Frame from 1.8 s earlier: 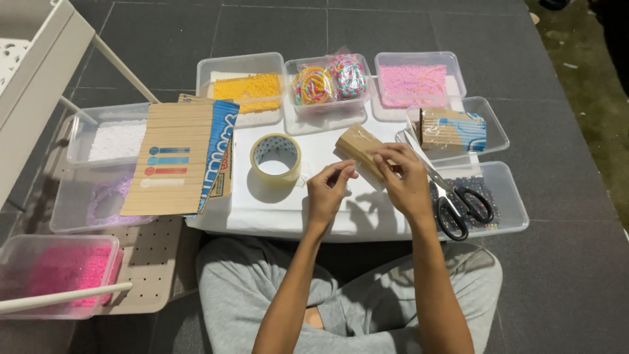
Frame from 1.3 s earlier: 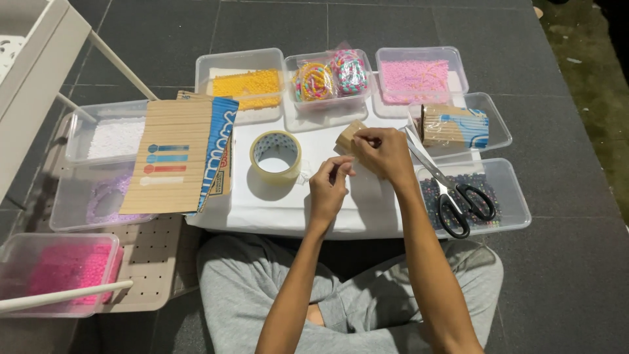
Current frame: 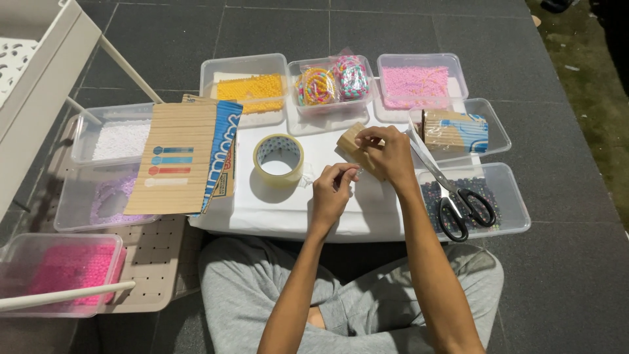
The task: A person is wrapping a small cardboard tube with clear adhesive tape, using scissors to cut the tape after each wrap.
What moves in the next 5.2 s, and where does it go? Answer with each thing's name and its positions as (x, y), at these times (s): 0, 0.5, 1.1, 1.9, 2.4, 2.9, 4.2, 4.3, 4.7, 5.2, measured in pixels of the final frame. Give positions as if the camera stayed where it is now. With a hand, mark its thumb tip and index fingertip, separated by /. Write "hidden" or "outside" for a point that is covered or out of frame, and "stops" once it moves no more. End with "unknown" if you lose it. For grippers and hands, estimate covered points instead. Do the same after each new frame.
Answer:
small brown cardboard tube: (362, 149) (363, 154) (358, 160) (359, 157) (356, 155) (345, 156) (335, 156) (336, 156) (333, 156) (332, 146)
left hand: (355, 170)/(359, 170) (355, 170)/(359, 170) (352, 173)/(356, 172) (357, 178)/(357, 164) (348, 176)/(348, 159) (341, 178)/(331, 154) (344, 181)/(334, 158) (343, 181)/(334, 159) (339, 185)/(341, 173) (312, 186)/(315, 178)
right hand: (360, 146)/(357, 137) (356, 149)/(376, 139) (355, 158)/(354, 155) (363, 173)/(360, 163) (353, 160)/(362, 144) (337, 156)/(362, 134) (330, 154)/(343, 131) (332, 151)/(350, 125) (332, 158)/(323, 150) (331, 154)/(324, 134)

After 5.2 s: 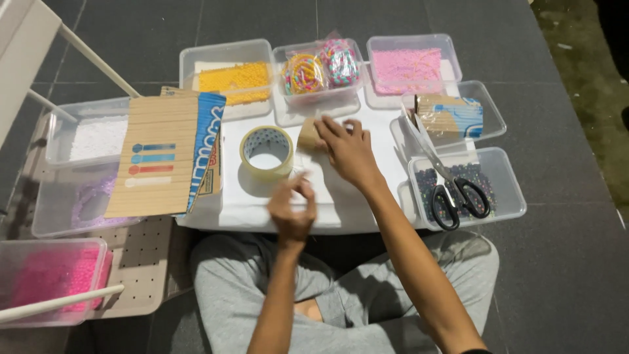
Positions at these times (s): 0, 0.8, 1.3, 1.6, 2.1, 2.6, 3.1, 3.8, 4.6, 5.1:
roll of clear tape: (266, 153) (270, 152) (267, 148) (267, 145) (299, 154) (326, 204) (326, 194) (315, 163) (310, 165) (305, 167)
left hand: (304, 180)/(306, 172) (289, 173)/(290, 165) (288, 160)/(289, 158) (288, 162)/(287, 158) (323, 181)/(318, 147) (327, 179)/(330, 163) (335, 165)/(328, 161) (331, 155)/(324, 147) (324, 160)/(320, 164) (314, 147)/(308, 138)
right hand: (324, 145)/(316, 125) (302, 164)/(303, 157) (308, 179)/(311, 184) (306, 180)/(311, 187) (324, 168)/(323, 169) (341, 165)/(335, 166) (338, 155)/(333, 158) (324, 180)/(341, 144) (313, 190)/(320, 188) (317, 188)/(319, 186)

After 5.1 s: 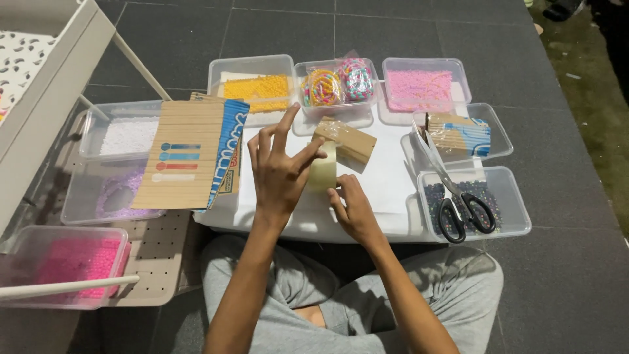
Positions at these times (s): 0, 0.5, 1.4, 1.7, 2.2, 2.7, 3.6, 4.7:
roll of clear tape: (321, 167) (324, 171) (324, 173) (328, 171) (326, 178) (330, 180) (334, 165) (273, 161)
black-handled scissors: (450, 188) (450, 188) (449, 187) (439, 186) (404, 167) (388, 165) (422, 149) (444, 186)
left hand: (329, 151)/(323, 143) (331, 153)/(332, 141) (333, 150)/(335, 147) (338, 151)/(334, 146) (343, 155)/(339, 150) (350, 155)/(346, 149) (345, 180)/(280, 136) (324, 180)/(321, 163)
right hand: (328, 191)/(329, 190) (341, 204)/(341, 187) (436, 218)/(468, 210) (456, 221)/(473, 198) (413, 218)/(440, 177) (397, 215)/(427, 178) (407, 189)/(436, 158) (445, 203)/(459, 184)

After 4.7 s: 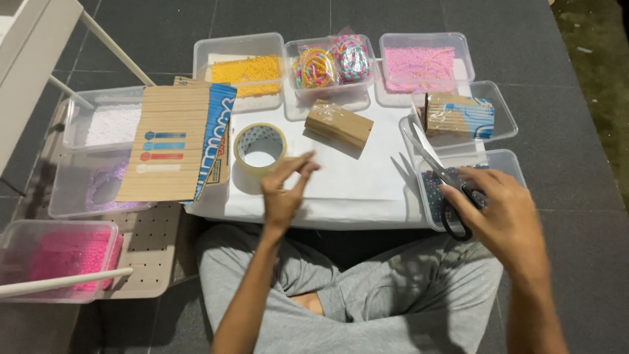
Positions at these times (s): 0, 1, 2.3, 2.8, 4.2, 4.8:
small brown cardboard tube: (339, 125) (349, 125) (359, 130) (359, 136) stops
left hand: (316, 170)/(313, 152) (353, 124)/(346, 105) (349, 143)/(339, 118) (341, 149)/(328, 119) (338, 154)/(324, 116) (346, 152)/(347, 141)
right hand: (445, 192)/(460, 171) (396, 137)/(400, 129) (377, 140)/(380, 134) (345, 141)/(338, 129) (341, 142)/(339, 134) (341, 136)/(356, 122)

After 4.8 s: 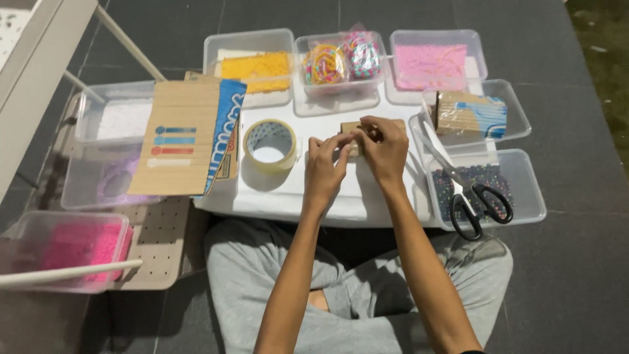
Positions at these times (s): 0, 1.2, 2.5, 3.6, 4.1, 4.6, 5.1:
roll of clear tape: (270, 147) (270, 147) (265, 142) (308, 145) (311, 140) (312, 130) (312, 135)
left hand: (352, 149)/(353, 139) (345, 146)/(344, 130) (297, 156)/(306, 131) (309, 133)/(296, 108) (317, 133)/(313, 130) (317, 147)/(320, 147) (320, 118)/(316, 117)
right hand: (347, 133)/(362, 119) (365, 140)/(354, 130) (370, 141)/(358, 140) (307, 173)/(308, 165) (308, 166)/(314, 161) (314, 155)/(317, 137) (368, 188)/(368, 174)

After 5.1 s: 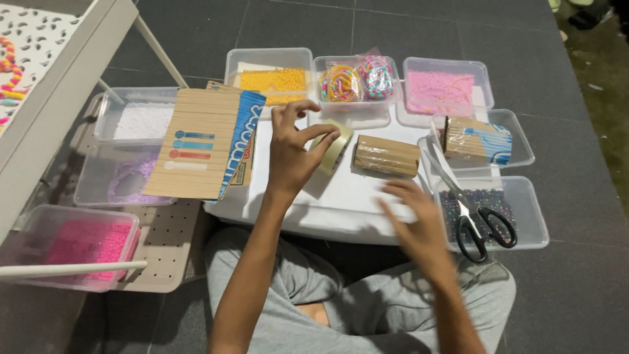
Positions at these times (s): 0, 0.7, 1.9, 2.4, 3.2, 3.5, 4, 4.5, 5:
roll of clear tape: (331, 148) (332, 158) (335, 170) (336, 150) (293, 142) stops
black-handled scissors: (465, 205) (468, 207) (402, 170) (410, 161) (472, 201) stops
left hand: (339, 133)/(335, 132) (345, 130)/(341, 128) (355, 134)/(346, 133) (339, 167)/(266, 115) (298, 167)/(308, 131) (349, 174)/(350, 167) (381, 165)/(376, 154) (358, 158)/(374, 152) (363, 155)/(360, 139)
right hand: (380, 202)/(380, 189) (467, 243)/(496, 198) (403, 192)/(402, 164) (401, 201)/(416, 155) (459, 230)/(490, 203) (472, 230)/(502, 202) (378, 159)/(387, 154) (385, 155)/(386, 154) (373, 162)/(375, 162)

